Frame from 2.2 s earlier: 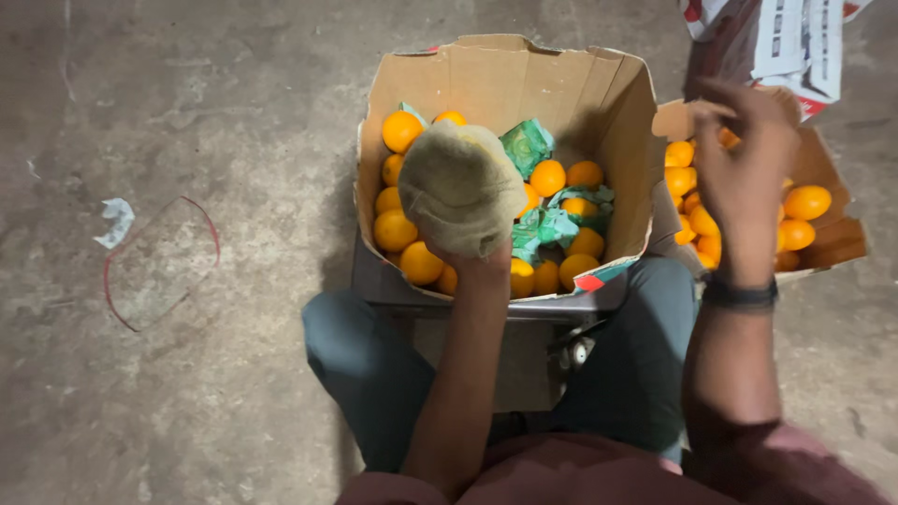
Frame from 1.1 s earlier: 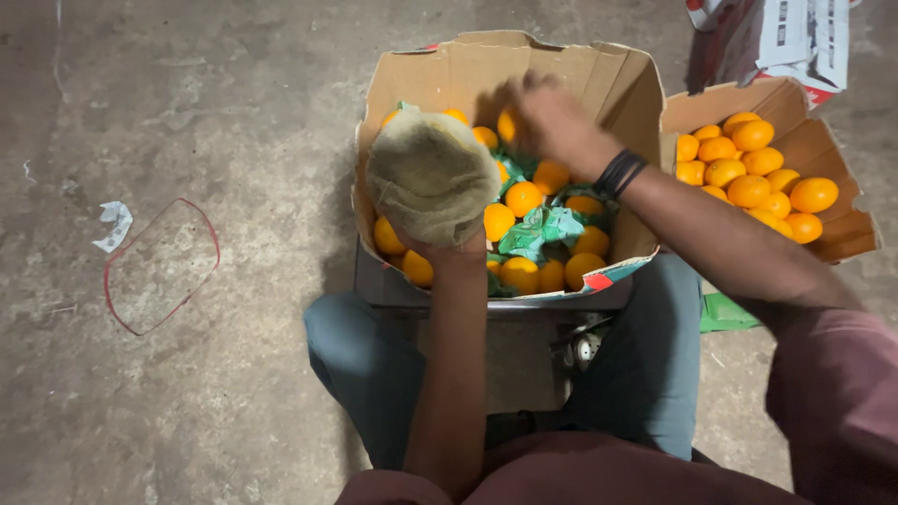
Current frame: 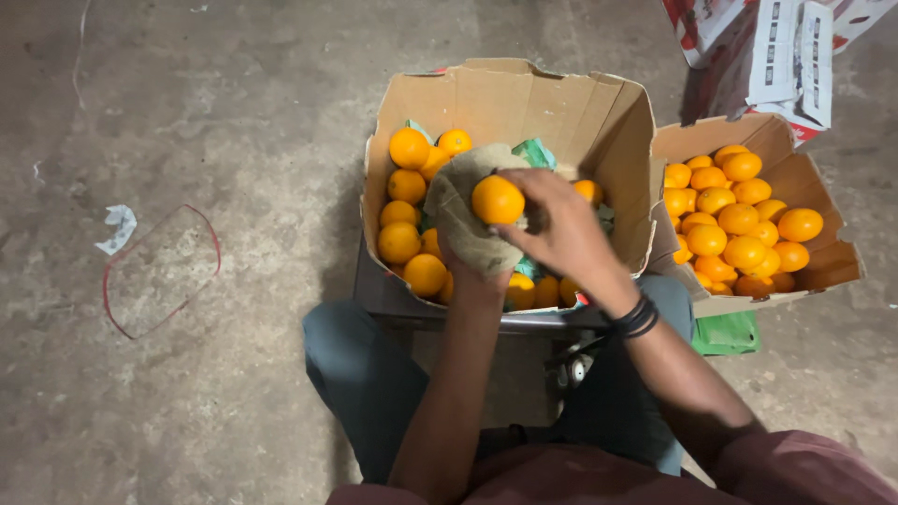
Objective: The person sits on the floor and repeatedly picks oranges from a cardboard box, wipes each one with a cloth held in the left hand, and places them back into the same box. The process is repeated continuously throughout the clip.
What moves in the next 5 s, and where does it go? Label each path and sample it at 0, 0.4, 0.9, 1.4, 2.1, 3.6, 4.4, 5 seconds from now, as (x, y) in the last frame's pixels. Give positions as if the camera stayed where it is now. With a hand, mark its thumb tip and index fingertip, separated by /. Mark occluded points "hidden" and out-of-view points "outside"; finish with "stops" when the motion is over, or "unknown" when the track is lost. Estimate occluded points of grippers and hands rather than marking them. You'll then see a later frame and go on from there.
orange: (498, 201) (494, 213) (485, 226) (481, 229) (489, 221) (499, 212) (490, 203) (486, 218)
left hand: (438, 201)/(471, 169) (445, 202)/(479, 176) (439, 202)/(479, 176) (436, 201)/(478, 172) (446, 207)/(484, 176) (440, 207)/(477, 175) (441, 207)/(473, 174) (441, 205)/(487, 181)
right hand: (497, 225)/(504, 178) (502, 206)/(509, 192) (498, 219)/(495, 192) (483, 233)/(501, 226) (506, 220)/(505, 197) (502, 228)/(505, 191) (500, 222)/(498, 176) (497, 239)/(490, 181)

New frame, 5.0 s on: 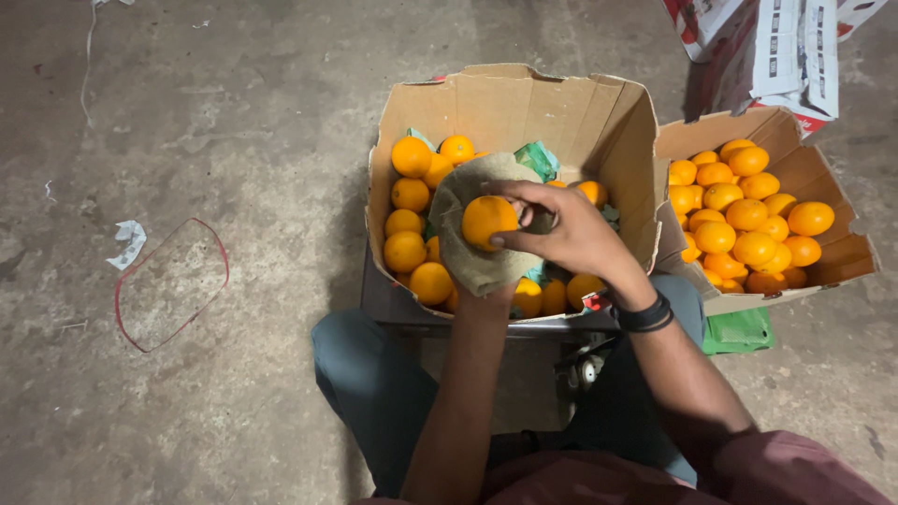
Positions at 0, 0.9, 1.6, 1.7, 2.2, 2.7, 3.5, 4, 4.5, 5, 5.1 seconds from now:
orange: (490, 223) (499, 214) (496, 208) (505, 175) (500, 190) (499, 208) (496, 213) (497, 216) stops
left hand: (445, 211)/(490, 187) (449, 206)/(482, 169) (460, 205)/(480, 175) (449, 209)/(477, 178) (438, 213)/(470, 173) (444, 212)/(476, 172) (446, 212)/(481, 173) (444, 215)/(478, 175) (447, 218)/(487, 186) (447, 208)/(495, 185) (446, 212)/(481, 177)
right hand: (501, 244)/(492, 187) (507, 238)/(506, 170) (504, 238)/(498, 175) (512, 208)/(507, 147) (503, 222)/(498, 163) (504, 234)/(496, 176) (501, 235)/(499, 177) (506, 246)/(498, 185) (501, 239)/(493, 176) (498, 238)/(495, 178) (505, 249)/(493, 192)

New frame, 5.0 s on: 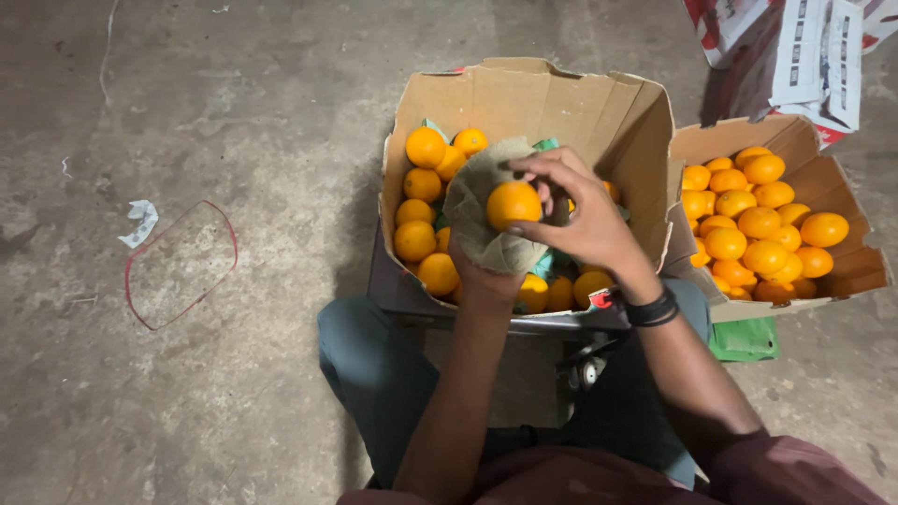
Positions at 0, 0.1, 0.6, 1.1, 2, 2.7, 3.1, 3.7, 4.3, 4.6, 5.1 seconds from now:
orange: (514, 206) (509, 211) (509, 214) (516, 212) (517, 180) (549, 112) (585, 167) (568, 159) (554, 152) (523, 180) (504, 227)
left hand: (461, 196)/(511, 175) (458, 200)/(496, 167) (462, 199)/(489, 163) (478, 208)/(497, 172) (461, 200)/(495, 162) (462, 200)/(502, 165) (438, 212)/(463, 180) (439, 213)/(468, 179) (441, 216)/(472, 178) (452, 210)/(484, 173) (456, 214)/(491, 182)
right hand: (510, 229)/(511, 169) (516, 241)/(507, 183) (520, 239)/(509, 177) (523, 244)/(511, 178) (513, 217)/(521, 154) (501, 217)/(505, 162) (568, 144)/(563, 119) (568, 187)/(578, 176) (560, 179)/(549, 140) (523, 210)/(523, 149) (501, 225)/(522, 218)

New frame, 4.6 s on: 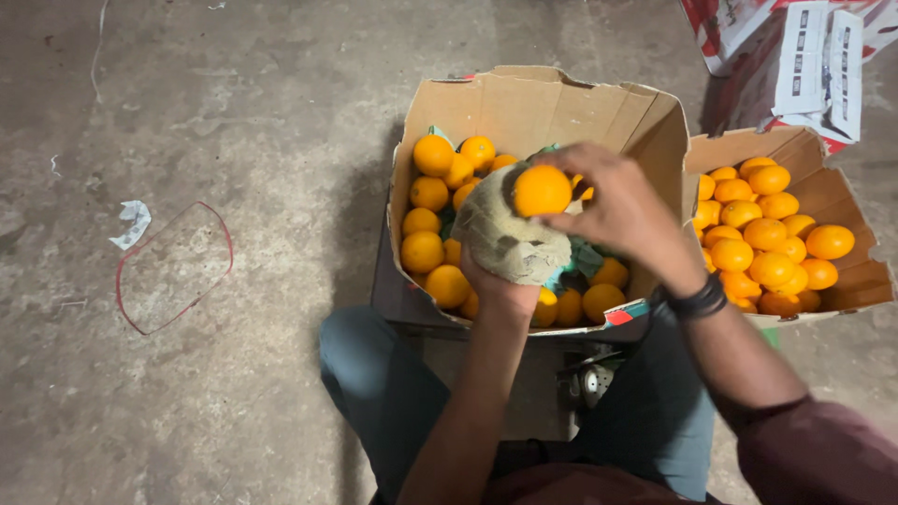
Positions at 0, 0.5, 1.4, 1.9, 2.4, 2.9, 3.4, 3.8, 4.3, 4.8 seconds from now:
beige wiping cloth: (509, 224) (509, 226) (512, 225) (504, 226) (509, 225) (516, 222) (512, 221) (505, 223) (492, 233) (487, 232)
orange: (542, 192) (519, 239) (532, 219) (536, 217) (529, 222) (530, 230) (768, 186) (826, 244) (837, 290) (837, 290)
orange: (477, 151) (477, 151) (477, 151) (477, 151) (477, 151) (477, 151) (477, 151) (477, 151) (476, 148) (495, 158)
left hand: (465, 221)/(498, 184) (470, 225)/(505, 193) (479, 221)/(513, 189) (472, 222)/(506, 190) (473, 222)/(502, 195) (481, 216)/(531, 192) (469, 219)/(496, 186) (464, 225)/(486, 195) (448, 236)/(470, 208) (445, 240)/(471, 209)
right hand: (541, 222)/(542, 162) (519, 237)/(538, 230) (533, 253)/(545, 193) (537, 245)/(539, 192) (547, 215)/(549, 196) (548, 229)/(539, 208) (818, 200)/(759, 190) (719, 142)/(675, 141) (490, 156)/(457, 131) (509, 173)/(482, 152)

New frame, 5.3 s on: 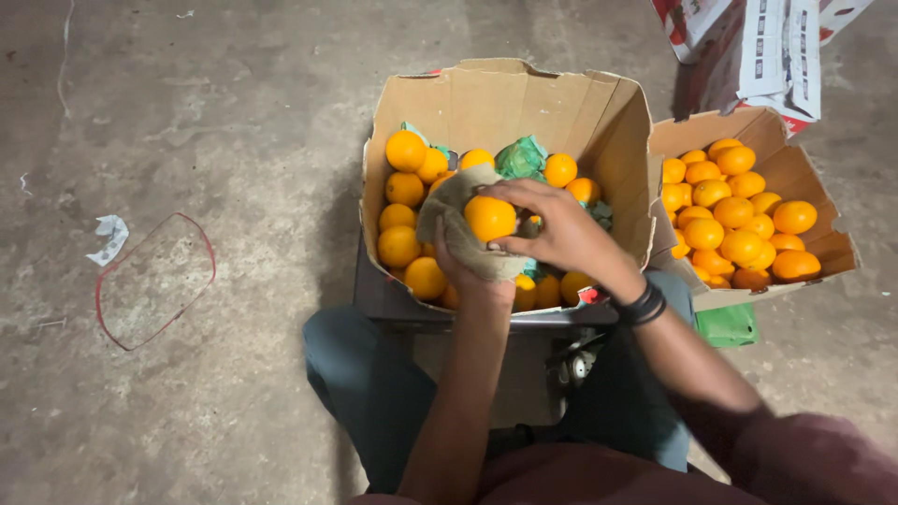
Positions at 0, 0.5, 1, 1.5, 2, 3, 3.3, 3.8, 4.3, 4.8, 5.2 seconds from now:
beige wiping cloth: (474, 224) (482, 223) (484, 215) (478, 218) (496, 215) (489, 220) (495, 224) (488, 218) (496, 221) (488, 211) (495, 219)
orange: (490, 217) (506, 211) (501, 220) (495, 230) (517, 202) (506, 226) (505, 201) (504, 204) (526, 190) (510, 169) (508, 210)
left hand: (437, 219)/(468, 186) (443, 213)/(486, 178) (443, 210)/(473, 178) (444, 206)/(489, 182) (468, 192)/(503, 168) (457, 201)/(498, 173) (460, 206)/(488, 176) (463, 205)/(490, 173) (465, 207)/(497, 177) (450, 213)/(483, 172) (457, 208)/(487, 172)
right hand: (496, 246)/(483, 194) (511, 236)/(512, 192) (528, 201)/(527, 174) (520, 222)/(503, 207) (514, 235)/(510, 172) (513, 254)/(507, 197) (510, 241)/(514, 162) (491, 234)/(509, 168) (521, 227)/(532, 161) (522, 202)/(523, 142) (511, 241)/(504, 181)

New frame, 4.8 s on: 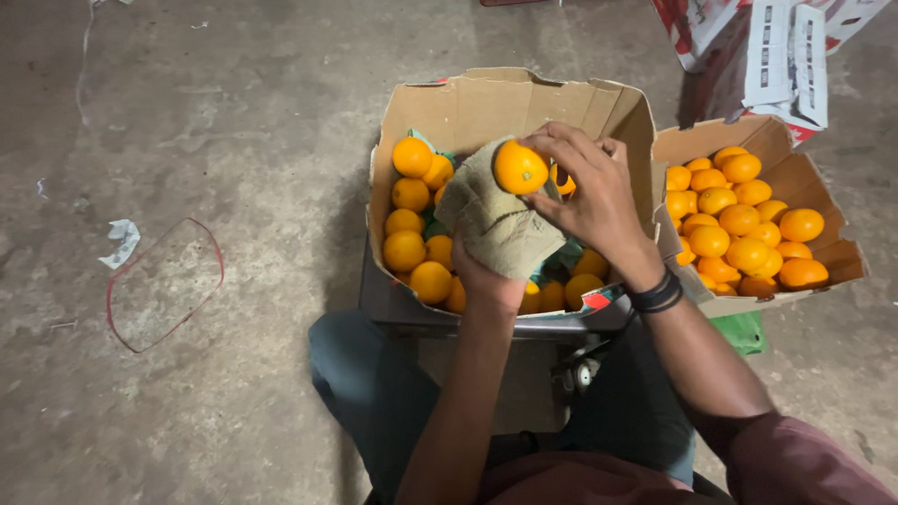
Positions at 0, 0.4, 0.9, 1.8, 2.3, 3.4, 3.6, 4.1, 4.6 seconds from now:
orange: (521, 167) (517, 207) (512, 223) (518, 207) (511, 212) (530, 186) (516, 228) (513, 215) (518, 226)
right hand: (532, 201)/(534, 142) (520, 240)/(515, 180) (528, 251)/(515, 195) (518, 238)/(518, 170) (518, 241)/(505, 179) (519, 213)/(529, 161) (523, 245)/(512, 202) (516, 244)/(509, 187) (513, 256)/(506, 199)

